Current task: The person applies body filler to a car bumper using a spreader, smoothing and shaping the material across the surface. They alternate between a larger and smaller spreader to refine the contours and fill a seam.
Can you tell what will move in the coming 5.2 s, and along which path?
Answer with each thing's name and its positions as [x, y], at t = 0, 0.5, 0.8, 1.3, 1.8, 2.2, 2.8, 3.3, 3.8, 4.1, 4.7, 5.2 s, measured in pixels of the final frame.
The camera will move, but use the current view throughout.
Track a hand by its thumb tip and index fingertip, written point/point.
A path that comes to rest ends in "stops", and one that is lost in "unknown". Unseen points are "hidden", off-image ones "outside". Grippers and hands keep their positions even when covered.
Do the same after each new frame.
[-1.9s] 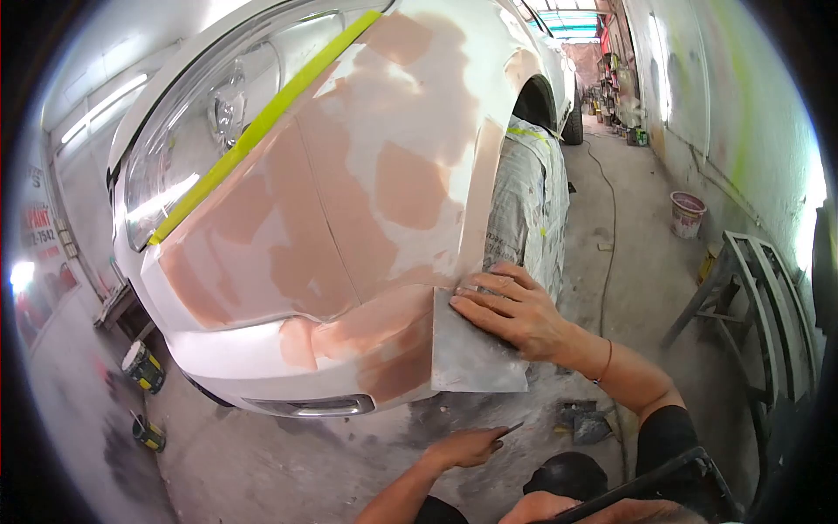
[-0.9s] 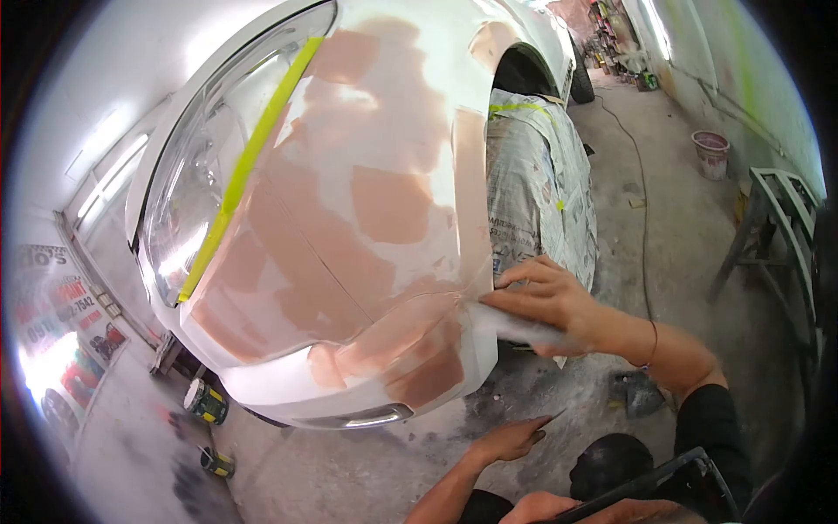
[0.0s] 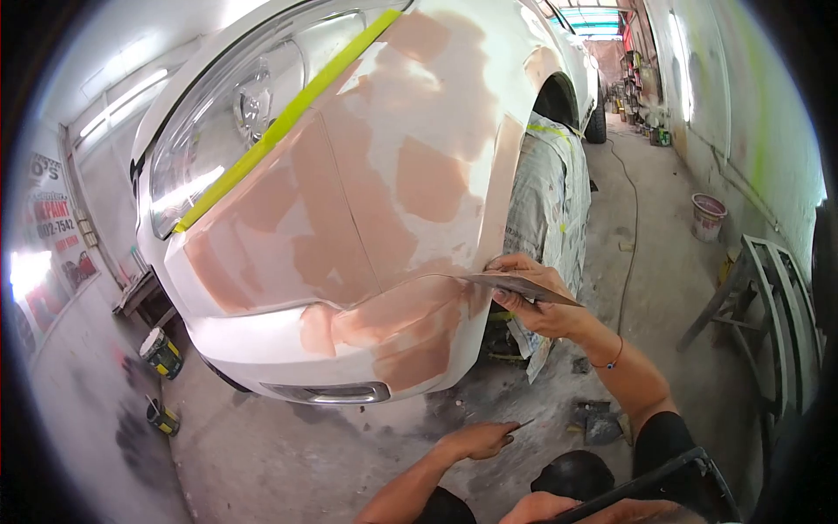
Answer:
large metal spreader: [521, 287] [529, 270] [528, 276] [545, 266] [534, 286] [503, 293] [514, 321] [529, 335] [514, 334] [494, 337] [524, 332] [557, 292]
right hand: [494, 299]/[484, 282] [502, 290]/[499, 277] [499, 289]/[493, 275] [514, 287]/[507, 268] [507, 301]/[497, 282] [501, 307]/[487, 284] [524, 311]/[490, 287] [541, 308]/[511, 295] [525, 311]/[493, 293] [515, 320]/[490, 293] [532, 295]/[506, 285] [529, 301]/[523, 283]

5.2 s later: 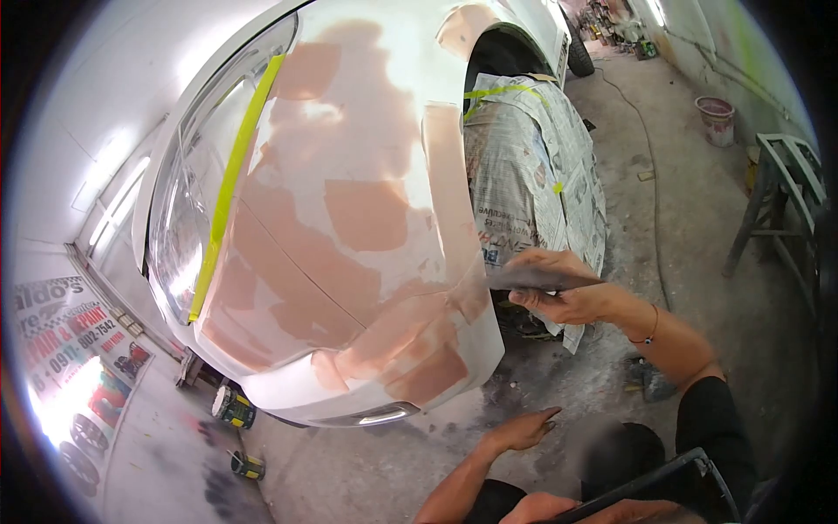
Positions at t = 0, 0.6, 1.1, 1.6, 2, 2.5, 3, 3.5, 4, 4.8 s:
large metal spreader: [543, 279] [506, 282] [509, 307] [510, 322] [513, 290] [489, 295] [486, 300] [487, 308] [495, 308] [486, 306]
right hand: [512, 299]/[504, 279] [487, 305]/[472, 286] [509, 336]/[473, 292] [512, 315]/[470, 297] [493, 317]/[460, 297] [468, 311]/[458, 301] [467, 309]/[448, 296] stops

